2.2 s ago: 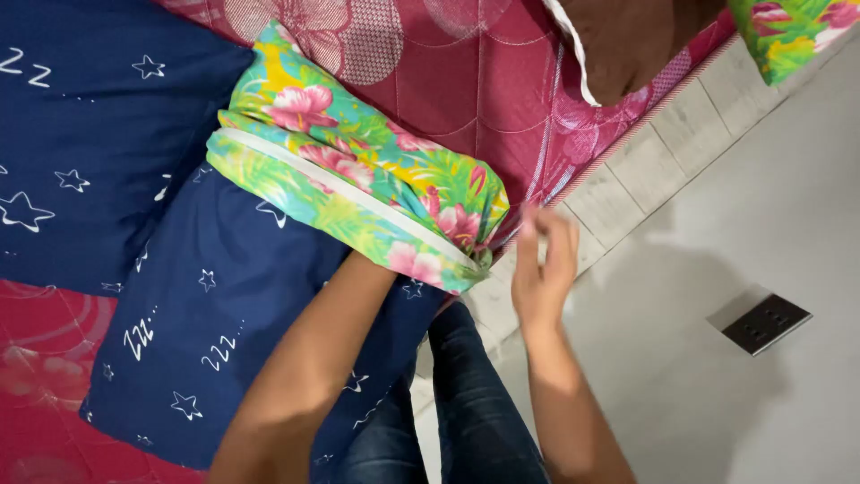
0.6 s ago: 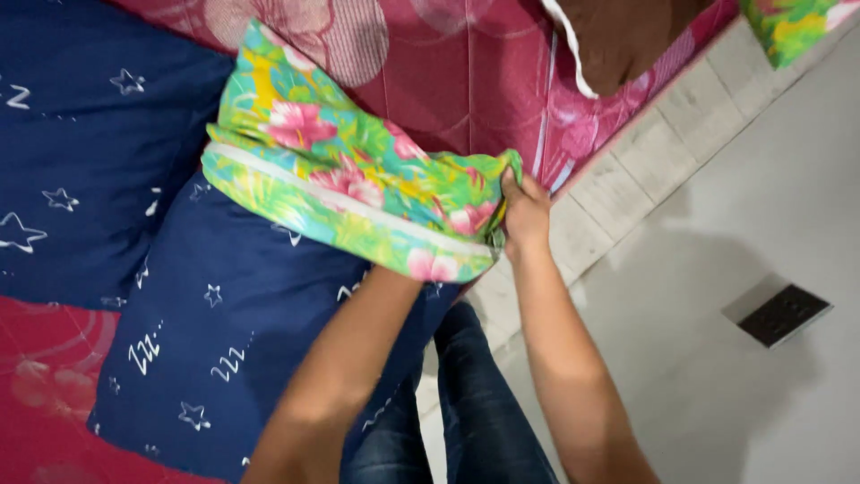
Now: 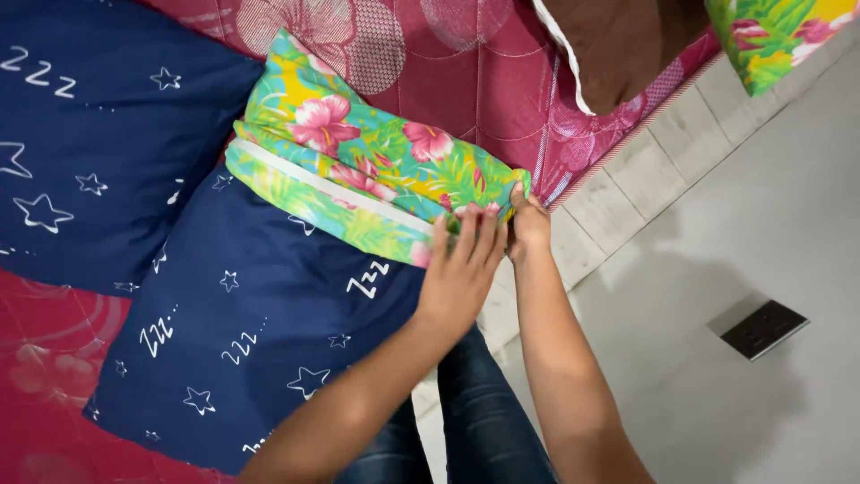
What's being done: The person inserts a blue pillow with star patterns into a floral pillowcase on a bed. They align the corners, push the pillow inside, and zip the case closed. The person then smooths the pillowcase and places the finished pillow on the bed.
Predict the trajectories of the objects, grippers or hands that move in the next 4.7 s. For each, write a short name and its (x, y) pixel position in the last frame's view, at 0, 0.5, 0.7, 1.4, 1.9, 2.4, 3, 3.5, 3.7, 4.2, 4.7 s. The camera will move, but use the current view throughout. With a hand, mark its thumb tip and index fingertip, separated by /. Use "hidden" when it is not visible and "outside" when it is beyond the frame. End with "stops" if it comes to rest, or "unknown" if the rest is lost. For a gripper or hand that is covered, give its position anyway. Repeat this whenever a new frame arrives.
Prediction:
blue pillow with star patterns: (262, 329) (253, 331) (257, 337) (375, 355) (364, 356) (333, 366) (335, 369) (340, 371) (309, 374) (344, 371) (371, 387)
green floral pillowcase: (370, 168) (390, 184) (378, 193) (472, 107) (301, 161) (292, 166) (287, 183) (246, 203) (249, 193) (258, 188) (313, 189)
left hand: (484, 267)/(494, 231) (424, 335)/(432, 298) (387, 302)/(373, 245) (357, 235)/(340, 189) (276, 294)/(271, 280) (237, 234)/(210, 200) (229, 281)/(219, 263) (253, 303)/(234, 266) (257, 291)/(243, 264) (328, 217)/(307, 176) (443, 245)/(445, 243)
right hand: (519, 182)/(505, 184) (531, 210)/(519, 215) (477, 308)/(469, 295) (347, 351)/(383, 315) (230, 276)/(243, 263) (255, 279)/(248, 228) (255, 271)/(261, 225) (280, 277)/(279, 254) (312, 268)/(313, 253) (352, 282)/(380, 220) (363, 261)/(378, 232)

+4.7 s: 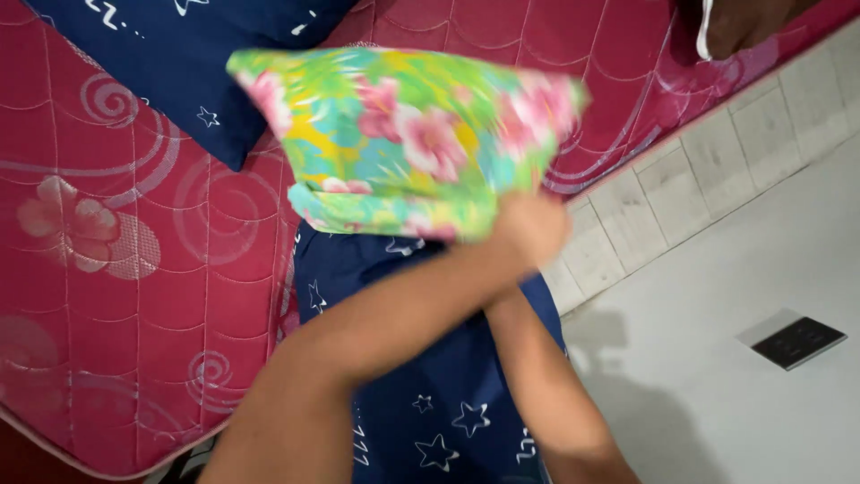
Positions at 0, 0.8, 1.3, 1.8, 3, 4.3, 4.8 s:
blue pillow with star patterns: (430, 363) (424, 361) (429, 341) (429, 341) (467, 296) (435, 350) (461, 340)
green floral pillowcase: (410, 141) (401, 156) (412, 147) (413, 151) (347, 27) (343, 145) (357, 143)
left hand: (541, 228)/(541, 226) (469, 300)/(447, 271) (376, 106)/(350, 76) (344, 108)/(313, 68) (349, 258)/(366, 246) (343, 304)/(336, 300) (376, 274)/(362, 248)
right hand: (447, 230)/(470, 202) (495, 184)/(508, 133) (475, 122)/(489, 78) (414, 131)/(425, 73) (426, 275)/(398, 204) (366, 226)/(374, 165) (501, 231)/(550, 147)

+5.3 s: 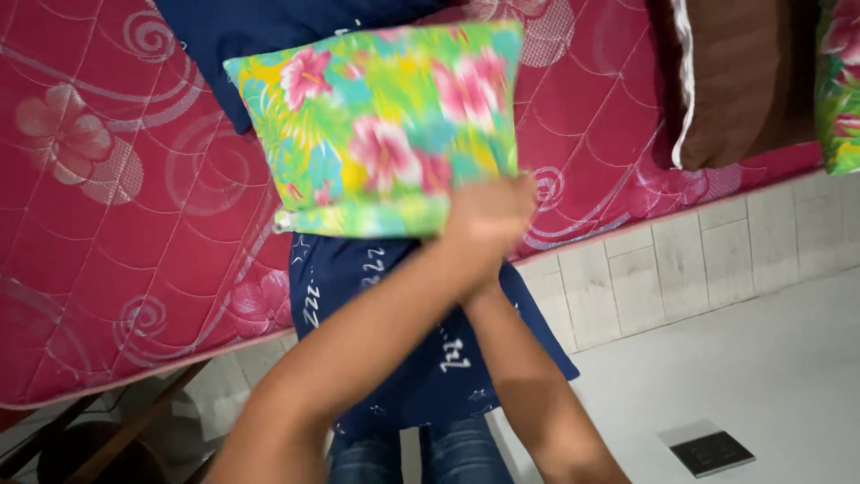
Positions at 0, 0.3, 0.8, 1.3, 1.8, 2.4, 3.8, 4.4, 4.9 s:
blue pillow with star patterns: (417, 343) (417, 326) (422, 322) (412, 308) (404, 320) (456, 371) (461, 320) (464, 323) (490, 332)
green floral pillowcase: (390, 132) (387, 138) (377, 132) (400, 128) (387, 136) (418, 155) (504, 121) (462, 138) (479, 125)
left hand: (515, 209)/(516, 201) (400, 250)/(408, 234) (447, 239)/(432, 217) (292, 110)/(261, 85) (312, 195)/(285, 173) (380, 273)/(351, 239) (463, 211)/(474, 193) (401, 269)/(408, 260) (504, 239)/(505, 177)
right hand: (436, 248)/(455, 218) (448, 235)/(462, 220) (437, 215)/(472, 165) (451, 209)/(482, 157) (468, 217)/(498, 165) (516, 387)/(531, 339) (433, 207)/(463, 158) (439, 207)/(471, 169) (535, 272)/(605, 214)

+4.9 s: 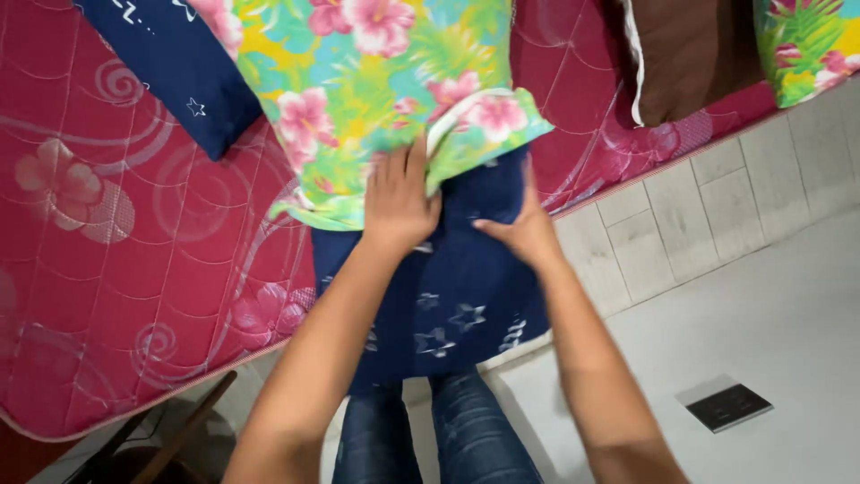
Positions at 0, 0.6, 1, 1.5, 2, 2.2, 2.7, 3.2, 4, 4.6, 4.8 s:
blue pillow with star patterns: (437, 282) (397, 269) (417, 301) (409, 307) (419, 307) (425, 315) (432, 311) (482, 278) (460, 247) (453, 295) (460, 298)
green floral pillowcase: (383, 87) (403, 91) (388, 104) (405, 112) (406, 114) (409, 126) (408, 114) (485, 78) (420, 71) (413, 114) (418, 115)
left hand: (433, 193)/(418, 131) (516, 228)/(514, 220) (386, 245)/(381, 223) (319, 183)/(299, 147) (353, 261)/(354, 223) (382, 281)/(387, 256) (438, 276)/(417, 222) (432, 196)/(451, 177) (428, 176)/(410, 127) (420, 261)/(420, 241) (427, 266)/(422, 246)
right hand: (477, 224)/(533, 157) (435, 220)/(465, 209) (486, 243)/(493, 204) (455, 220)/(493, 174) (472, 226)/(505, 185) (485, 235)/(502, 224) (498, 240)/(528, 209) (459, 313)/(509, 200) (391, 274)/(406, 200) (418, 207)/(429, 181) (432, 244)/(436, 204)

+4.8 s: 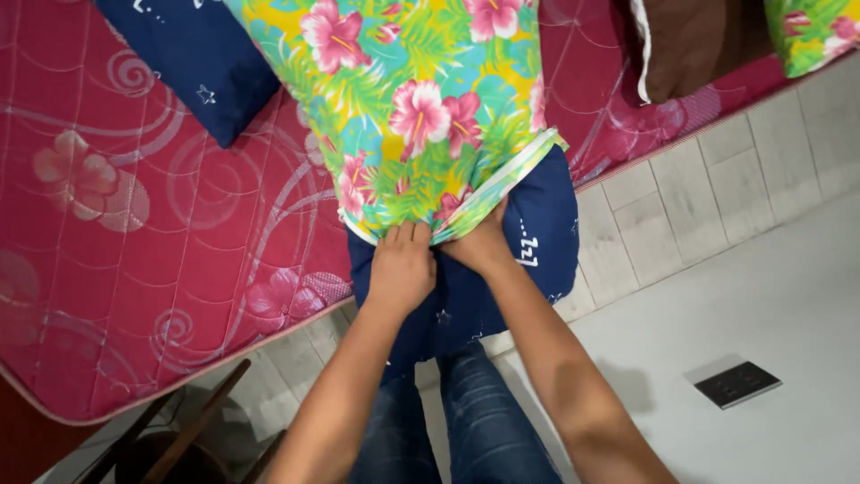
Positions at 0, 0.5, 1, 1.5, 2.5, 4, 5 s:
blue pillow with star patterns: (464, 289) (419, 289) (476, 302) (453, 290) (448, 337) (439, 356) (430, 280)
green floral pillowcase: (417, 101) (437, 109) (425, 121) (422, 120) (423, 150) (403, 152) (426, 109)
left hand: (429, 256)/(423, 236) (538, 192)/(530, 170) (471, 280)/(470, 245) (333, 220)/(335, 207) (413, 290)/(407, 281) (383, 256)/(372, 229) (408, 206)/(396, 161)
right hand: (435, 234)/(438, 193) (506, 249)/(525, 221) (512, 239)/(512, 221) (375, 345)/(377, 288) (512, 248)/(484, 229) (500, 261)/(542, 224) (405, 312)/(416, 256)

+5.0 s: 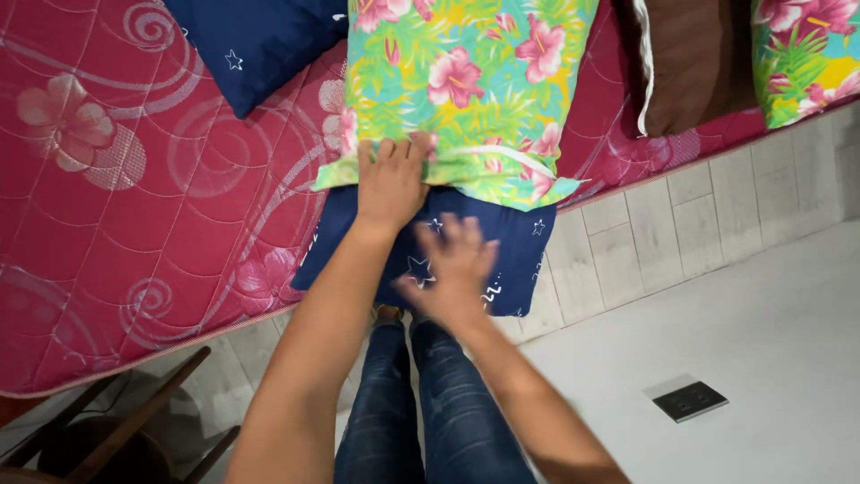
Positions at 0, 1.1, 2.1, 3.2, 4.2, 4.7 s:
blue pillow with star patterns: (437, 249) (464, 263) (407, 264) (466, 270) (531, 247) (540, 240)
green floral pillowcase: (457, 87) (455, 102) (441, 101) (466, 121) (471, 127) (459, 126)
left hand: (425, 177)/(422, 132) (432, 250)/(435, 237) (567, 237)/(562, 235) (383, 216)/(385, 198) (421, 278)/(409, 269) (413, 275)/(413, 259)
right hand: (410, 277)/(428, 223) (536, 288)/(551, 293) (498, 278)/(515, 260) (436, 264)/(414, 253) (483, 217)/(446, 200) (490, 205)/(443, 186)

